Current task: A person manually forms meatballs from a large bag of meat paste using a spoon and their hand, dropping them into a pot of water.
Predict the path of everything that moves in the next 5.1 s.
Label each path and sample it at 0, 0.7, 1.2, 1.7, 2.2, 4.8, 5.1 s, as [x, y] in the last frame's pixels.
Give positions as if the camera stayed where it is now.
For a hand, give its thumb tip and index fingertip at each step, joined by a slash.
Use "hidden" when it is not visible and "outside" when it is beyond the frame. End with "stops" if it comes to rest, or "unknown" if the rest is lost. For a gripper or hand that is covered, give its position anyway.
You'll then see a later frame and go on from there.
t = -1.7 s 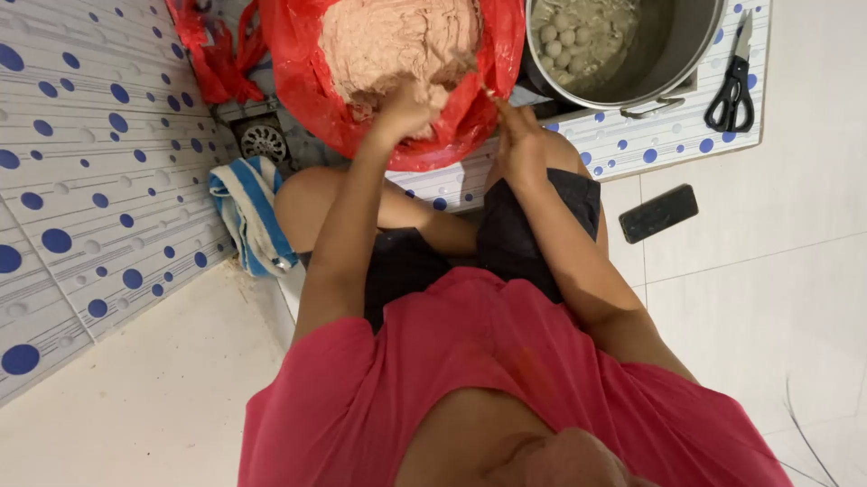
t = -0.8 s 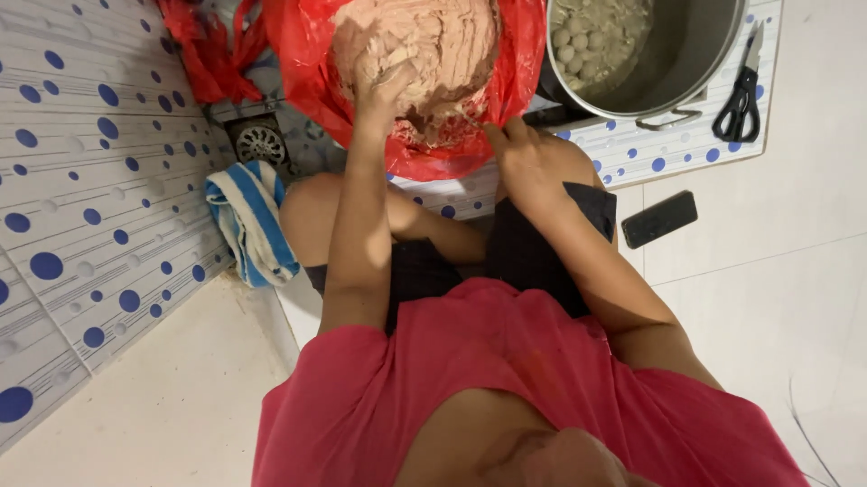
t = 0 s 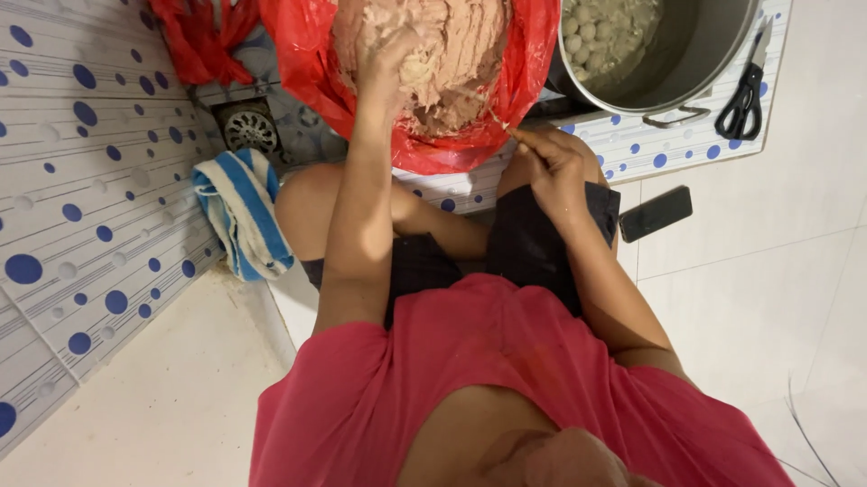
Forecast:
gold spoon: [496, 120] [506, 86] [506, 85] [508, 85] [509, 85] [498, 57] [482, 56]
pink meatball: hidden hidden [418, 44] [420, 46] [422, 49] [439, 50] [433, 47]
left hand: [430, 30]/[364, 17] [403, 20]/[419, 50] [449, 46]/[441, 47] [449, 42]/[437, 13] [456, 46]/[451, 40] [479, 50]/[448, 17] [470, 46]/[448, 21]
right hand: [521, 146]/[513, 129] [520, 122]/[516, 106] [521, 121]/[516, 107] [522, 121]/[518, 106] [522, 120]/[517, 105] [538, 98]/[522, 72] [529, 98]/[506, 69]

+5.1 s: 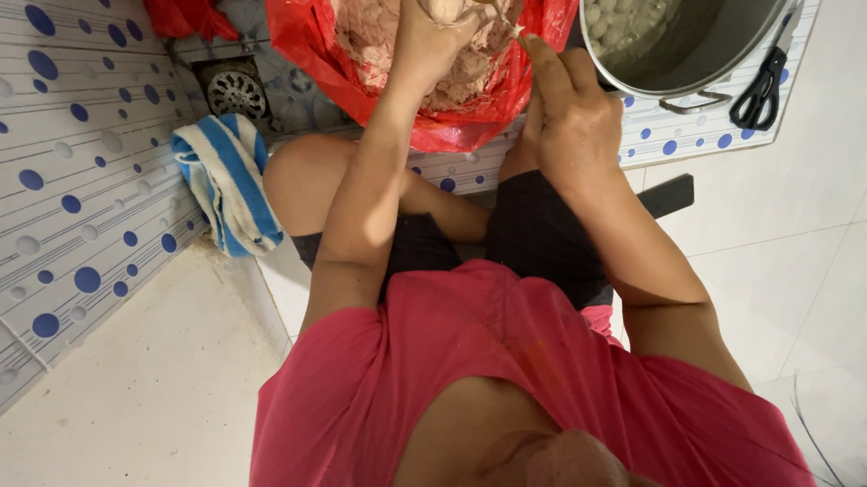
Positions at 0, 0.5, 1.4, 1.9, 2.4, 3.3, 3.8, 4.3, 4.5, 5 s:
gold spoon: [505, 20] [503, 49] [647, 2] [564, 66] [556, 67] [570, 56] [574, 52] [577, 45] [578, 42] [571, 39]
pink meatball: [446, 7] [468, 16] hidden hidden hidden hidden hidden hidden hidden hidden
pink meatball: hidden hidden hidden hidden hidden [486, 86] [502, 89] [521, 93] [512, 76] [491, 41]
left hand: [488, 8]/outside [473, 26]/[463, 14] [424, 17]/outside outside [495, 29]/outside [530, 90]/[523, 89] [573, 103]/[521, 114] [589, 96]/[541, 123] [596, 127]/[554, 123] [554, 53]/[519, 30]
right hand: [553, 72]/[531, 38] [536, 81]/[524, 69] [663, 11]/[656, 1] [573, 109]/[569, 94] [566, 105]/[559, 85] [575, 93]/[567, 74] [575, 92]/[568, 73] [576, 83]/[570, 64] stops

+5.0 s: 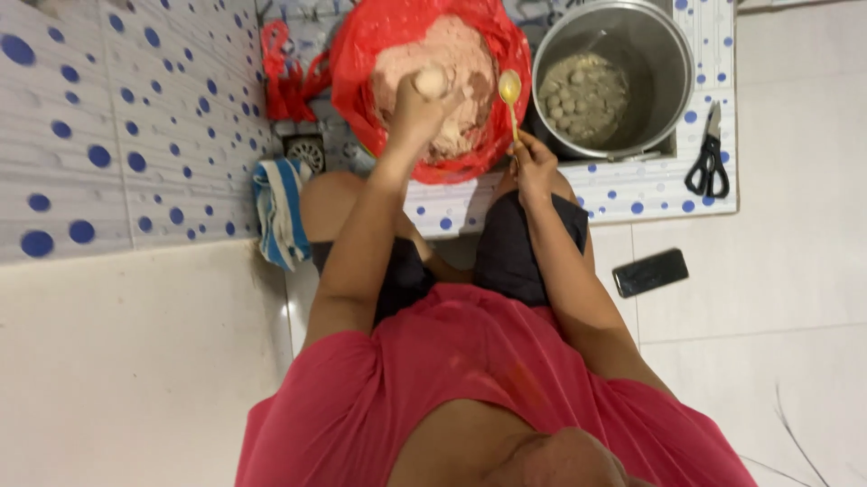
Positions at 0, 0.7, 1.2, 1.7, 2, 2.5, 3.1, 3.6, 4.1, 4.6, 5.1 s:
gold spoon: [512, 112] [512, 118] [508, 122] [507, 116] [504, 85] [465, 76] [472, 110] [580, 99] [561, 91] [503, 130] [502, 130]
pink meatball: [431, 81] [439, 79] [438, 69] [437, 76] [441, 79] [435, 89] [449, 86] [570, 79] hidden hidden hidden
left hand: [467, 87]/[449, 78] [467, 94]/[454, 77] [465, 81]/[457, 72] [464, 86]/[457, 80] [465, 88]/[460, 73] [465, 96]/[454, 91] [460, 111]/[458, 97] [458, 91]/[444, 62] [428, 108]/[425, 80] [451, 81]/[450, 74] [457, 88]/[446, 88]
right hand: [517, 139]/[515, 126] [516, 145]/[516, 134] [513, 150]/[514, 138] [517, 145]/[517, 132] [525, 120]/[520, 102] [501, 110]/[485, 90] [494, 129]/[483, 121] [591, 114]/[584, 107] [565, 124]/[559, 121] [513, 157]/[510, 145] [511, 157]/[509, 147]

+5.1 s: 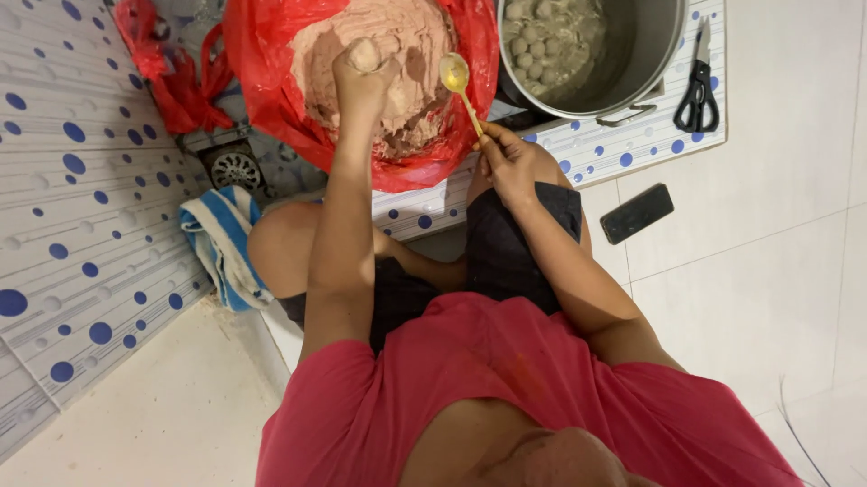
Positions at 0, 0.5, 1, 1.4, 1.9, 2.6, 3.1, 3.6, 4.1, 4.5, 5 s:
gold spoon: [466, 101] [464, 100] [464, 99] [464, 99] [464, 98] [464, 99] [464, 99] [464, 98] [471, 95] [436, 58] [421, 90]
pink meatball: [363, 55] [370, 56] [373, 57] [380, 60] [379, 54] [374, 65] [384, 62] [381, 56] [383, 64] [379, 68] [393, 75]
left hand: [400, 56]/[386, 61] [403, 48]/[395, 51] [418, 60]/[396, 57] [417, 58]/[399, 45] [418, 60]/[399, 59] [417, 59]/[391, 72] [418, 62]/[396, 50] [403, 60]/[402, 68] [427, 70]/[407, 56] [425, 71]/[407, 59] [408, 85]/[409, 76]
right hand: [483, 135]/[478, 120] [481, 134]/[476, 118] [481, 133]/[475, 118] [481, 133]/[476, 117] [481, 133]/[475, 118] [481, 133]/[475, 117] [481, 134]/[475, 118] [482, 133]/[475, 118] [491, 131]/[486, 116] [482, 101]/[467, 80] [459, 120]/[440, 103]

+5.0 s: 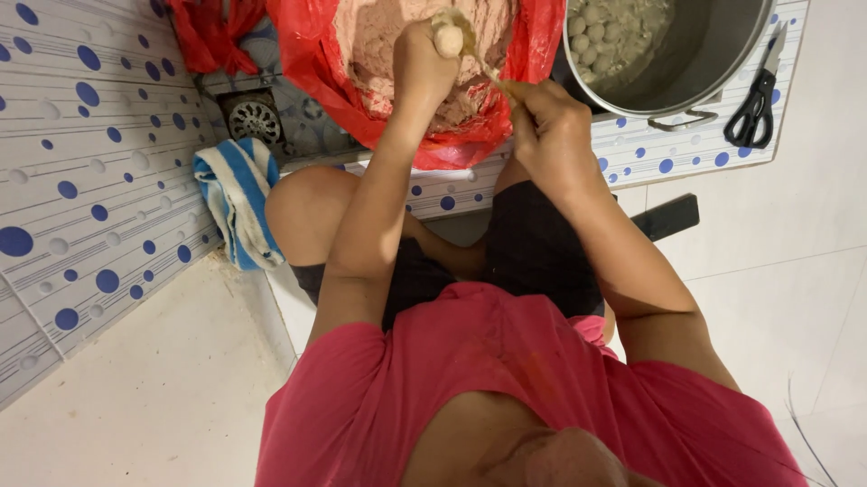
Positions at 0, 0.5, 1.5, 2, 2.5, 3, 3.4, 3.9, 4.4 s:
gold spoon: [482, 64] [608, 32] [571, 43] [485, 84] [482, 111] [479, 91] stops
left hand: [458, 53]/[462, 44] [446, 34]/[443, 50] [456, 7]/[427, 23] [482, 29]/[472, 16] [441, 9]/[435, 2] [464, 20]/[449, 21] [463, 14]/[452, 1] [473, 26]/[455, 27] [481, 26]/[470, 16]
right hand: [517, 103]/[501, 81] [622, 64]/[610, 52] [588, 91]/[574, 77] [521, 112]/[504, 103] [507, 136]/[496, 125] [498, 122]/[490, 109] stops

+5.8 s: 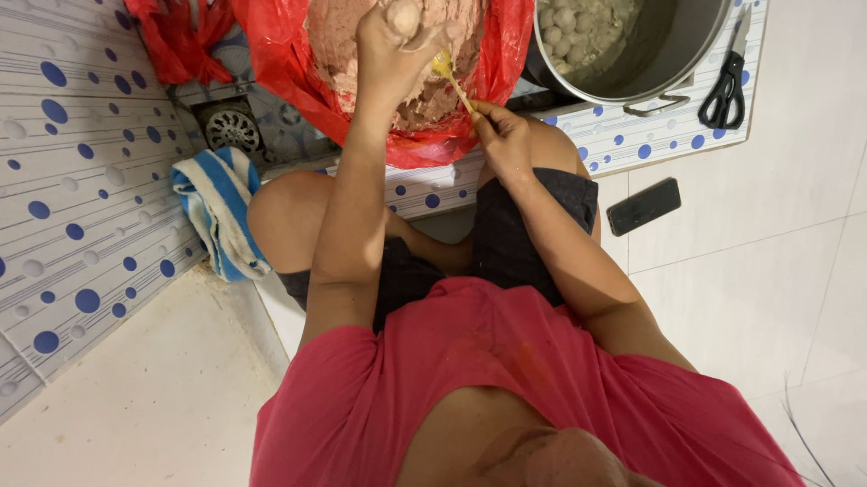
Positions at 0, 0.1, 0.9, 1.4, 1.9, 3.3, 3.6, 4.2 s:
gold spoon: [457, 85] [455, 84] [472, 76] [472, 29] [443, 49] [578, 32] [591, 34] [616, 23]
left hand: [449, 26]/[427, 16] [424, 12]/[424, 25] [422, 17]/[400, 8] [452, 34]/[421, 1] [438, 41]/[436, 37] [404, 51]/[409, 53] [413, 43]/[416, 46] [415, 31]/[406, 47]
right hand: [475, 113]/[467, 102] [475, 113]/[467, 101] [490, 107]/[486, 94] [521, 75]/[499, 49] [485, 93]/[468, 65] [600, 53]/[587, 51] [611, 53]/[599, 43] [640, 58]/[635, 41]

